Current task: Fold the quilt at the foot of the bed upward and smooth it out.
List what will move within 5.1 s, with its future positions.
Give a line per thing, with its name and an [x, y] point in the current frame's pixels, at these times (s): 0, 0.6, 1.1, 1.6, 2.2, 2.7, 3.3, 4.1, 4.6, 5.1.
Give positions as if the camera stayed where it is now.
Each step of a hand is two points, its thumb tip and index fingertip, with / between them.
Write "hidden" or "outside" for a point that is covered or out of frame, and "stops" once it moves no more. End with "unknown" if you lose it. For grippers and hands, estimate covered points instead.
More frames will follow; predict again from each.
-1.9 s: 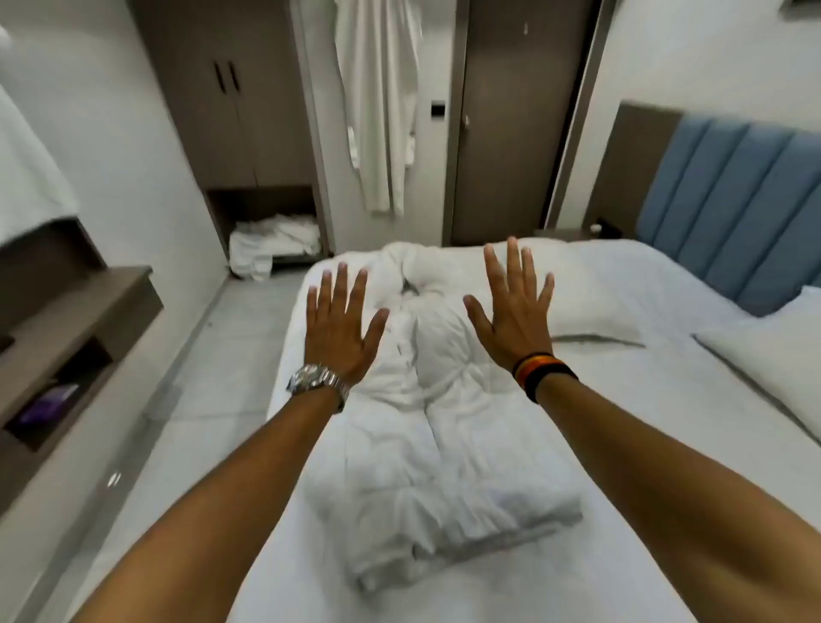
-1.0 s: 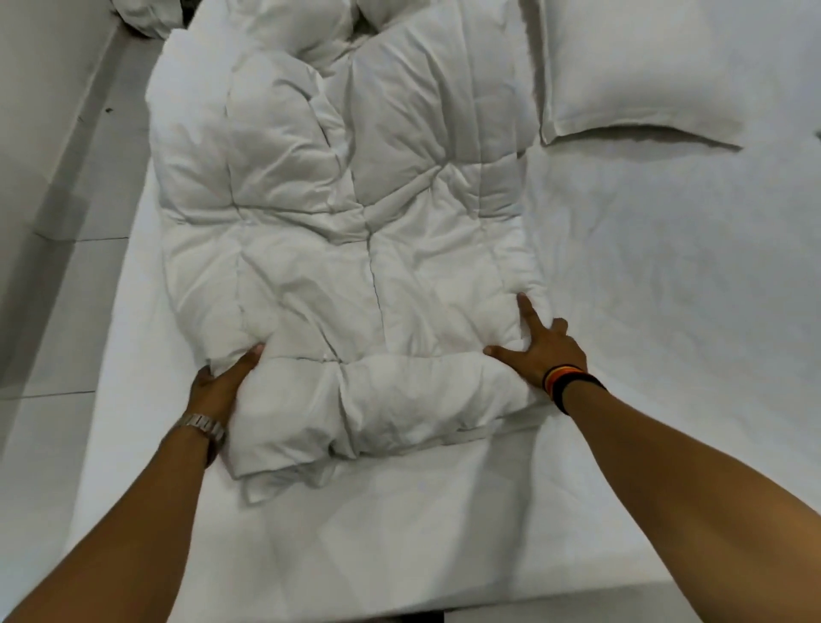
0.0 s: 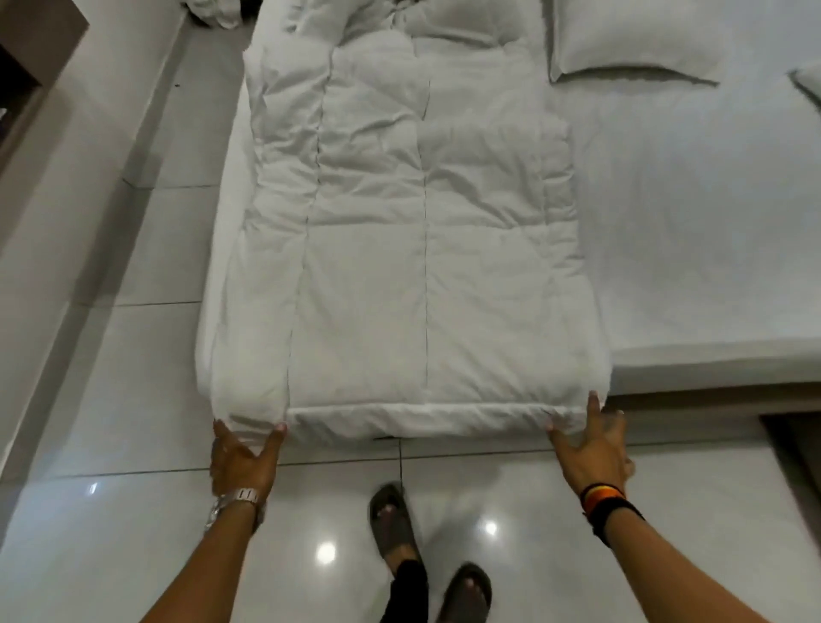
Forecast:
white quilt: [410, 161] [407, 177] [403, 150] [413, 140] [409, 161] [405, 164] [383, 159] [359, 122] [355, 104] [349, 88]
left hand: [286, 424]/[219, 422] [294, 305]/[230, 300] [295, 334]/[240, 353] [301, 254]/[262, 267] [437, 340]/[426, 305] [302, 332]/[244, 323] [268, 223]/[242, 237] [220, 89]/[247, 145] [287, 72]/[290, 107] [254, 71]/[232, 71]
right hand: [547, 423]/[594, 397] [501, 301]/[548, 272] [514, 302]/[553, 286] [537, 218]/[575, 197] [568, 362]/[613, 368] [362, 351]/[391, 321] [309, 247]/[339, 221] [242, 121]/[283, 118] [251, 116]/[268, 115] [275, 94]/[313, 90]

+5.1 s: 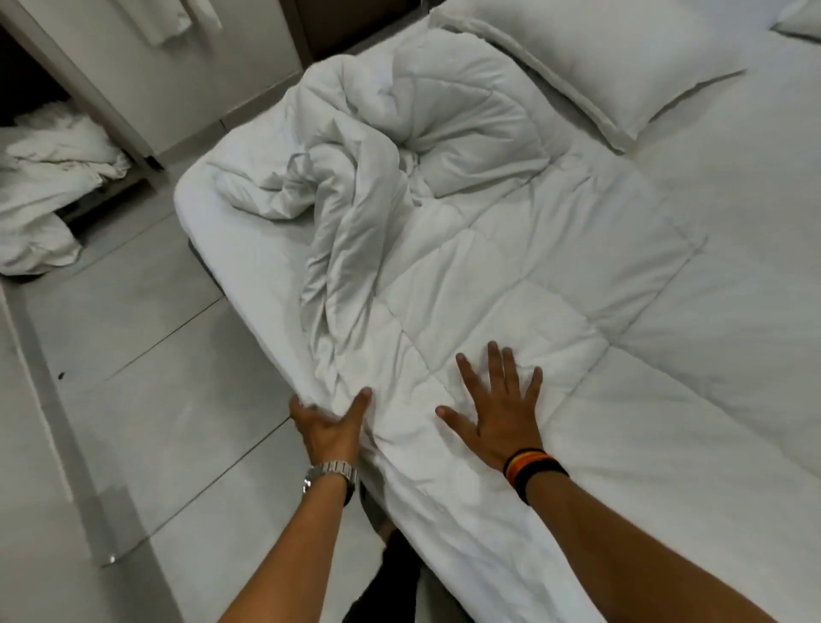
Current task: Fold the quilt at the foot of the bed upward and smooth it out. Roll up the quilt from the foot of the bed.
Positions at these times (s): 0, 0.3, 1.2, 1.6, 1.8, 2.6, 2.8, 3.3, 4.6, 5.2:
white quilt: [552, 334] [499, 296] [390, 189] [347, 151] [337, 172] [280, 119] [273, 121] [331, 106] [295, 102] [328, 155]
left hand: [372, 389]/[303, 395] [383, 273]/[305, 254] [248, 110]/[278, 155] [197, 97]/[186, 97] [153, 113]/[149, 136] [252, 79]/[257, 76] [226, 78]/[222, 68] [328, 50]/[343, 30] [207, 124]/[237, 141] [321, 78]/[332, 101]
right hand: [444, 405]/[465, 355] [399, 312]/[426, 277] [278, 185]/[308, 144] [217, 160]/[245, 124] [173, 176]/[210, 157] [255, 102]/[287, 90] [240, 83]/[274, 86] [302, 86]/[330, 88] [162, 165]/[161, 191] [192, 162]/[207, 198]

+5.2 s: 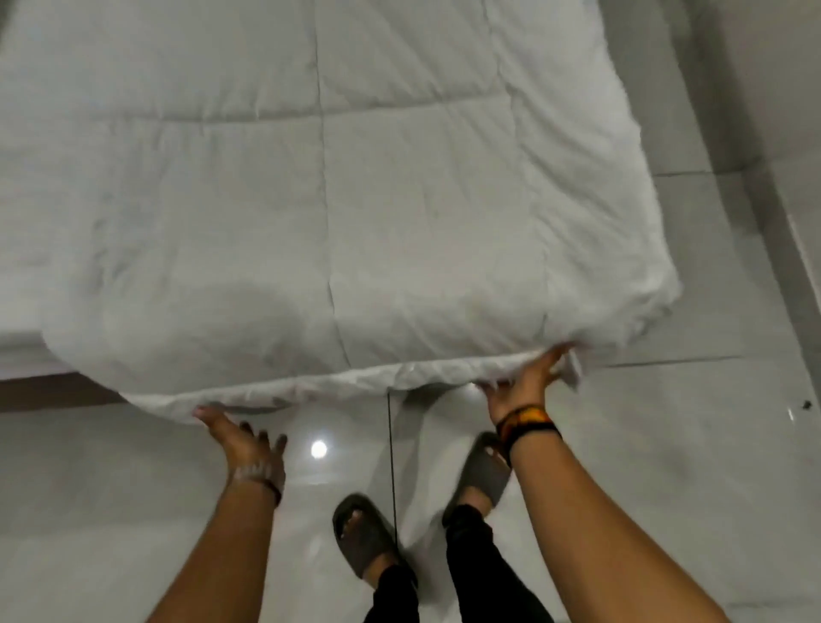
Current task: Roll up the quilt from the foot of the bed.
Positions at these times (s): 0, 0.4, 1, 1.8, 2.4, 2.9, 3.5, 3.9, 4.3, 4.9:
white quilt: [346, 154] [363, 193] outside outside outside outside outside outside outside [181, 47]
left hand: [194, 408]/[217, 420] [207, 347]/[232, 342] [29, 380]/outside [160, 87]/[81, 121] [201, 102]/[94, 122] [8, 282]/outside outside outside/[16, 72] [174, 20]/[73, 76] outside
right hand: [571, 335]/[557, 357] [572, 319]/[566, 338] [664, 376]/outside [520, 50]/[618, 43] [487, 62]/[586, 30] [506, 235]/[662, 195] outside outside/[576, 13] outside/[553, 34] [497, 210]/[673, 236]

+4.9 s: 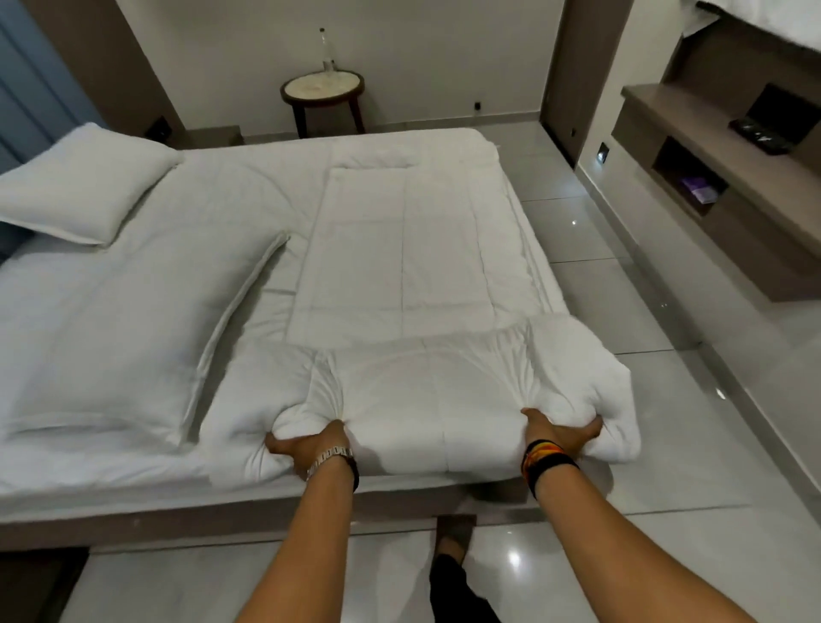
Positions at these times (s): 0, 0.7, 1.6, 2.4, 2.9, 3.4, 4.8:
white quilt: [417, 360] [414, 273] [418, 281] [431, 294] [428, 267] [422, 268] [397, 317]
left hand: [304, 411]/[285, 447] [347, 346]/[315, 337] [355, 324]/[294, 340] [357, 280]/[329, 260] [371, 290]/[312, 334] [372, 311]/[316, 315] [363, 314]/[337, 296]
right hand: [522, 408]/[593, 417] [481, 320]/[521, 307] [483, 308]/[541, 307] [524, 302]/[560, 281] [487, 279]/[545, 296] [510, 307]/[530, 291] [407, 314]/[418, 281]

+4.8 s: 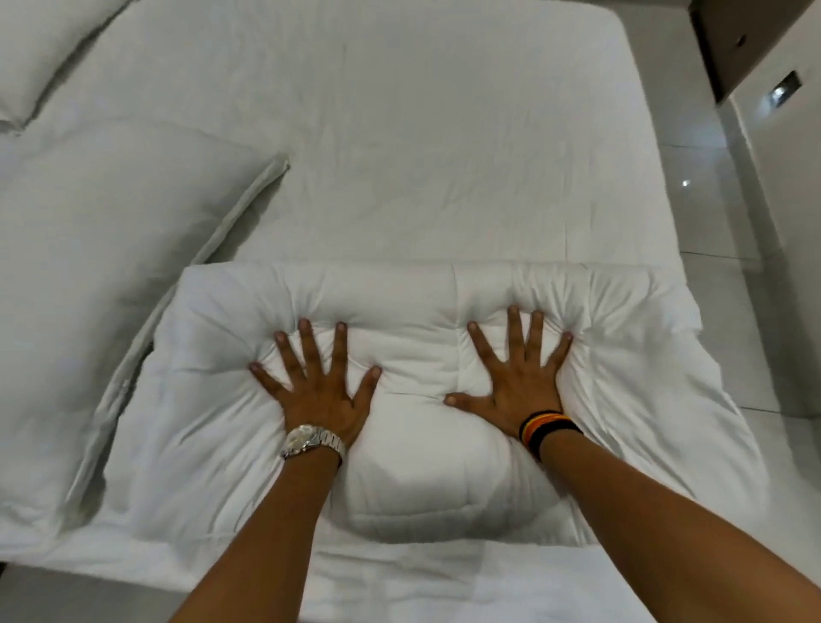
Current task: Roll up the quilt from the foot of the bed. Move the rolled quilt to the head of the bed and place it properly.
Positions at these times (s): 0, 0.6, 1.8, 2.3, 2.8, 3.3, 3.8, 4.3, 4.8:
white quilt: [430, 398] [448, 430] [378, 426] outside outside outside outside stops
white pillow: [96, 283] [96, 283] [96, 283] [96, 283] [96, 283] [96, 283] [96, 283] [144, 314] [43, 274]
left hand: [374, 374]/[336, 329] [359, 474]/[289, 446] [233, 532]/[77, 534] outside outside outside outside outside outside
right hand: [448, 396]/[478, 324] [454, 366]/[447, 272] [374, 315]/[373, 266] outside outside outside outside [1, 320]/[112, 323] outside

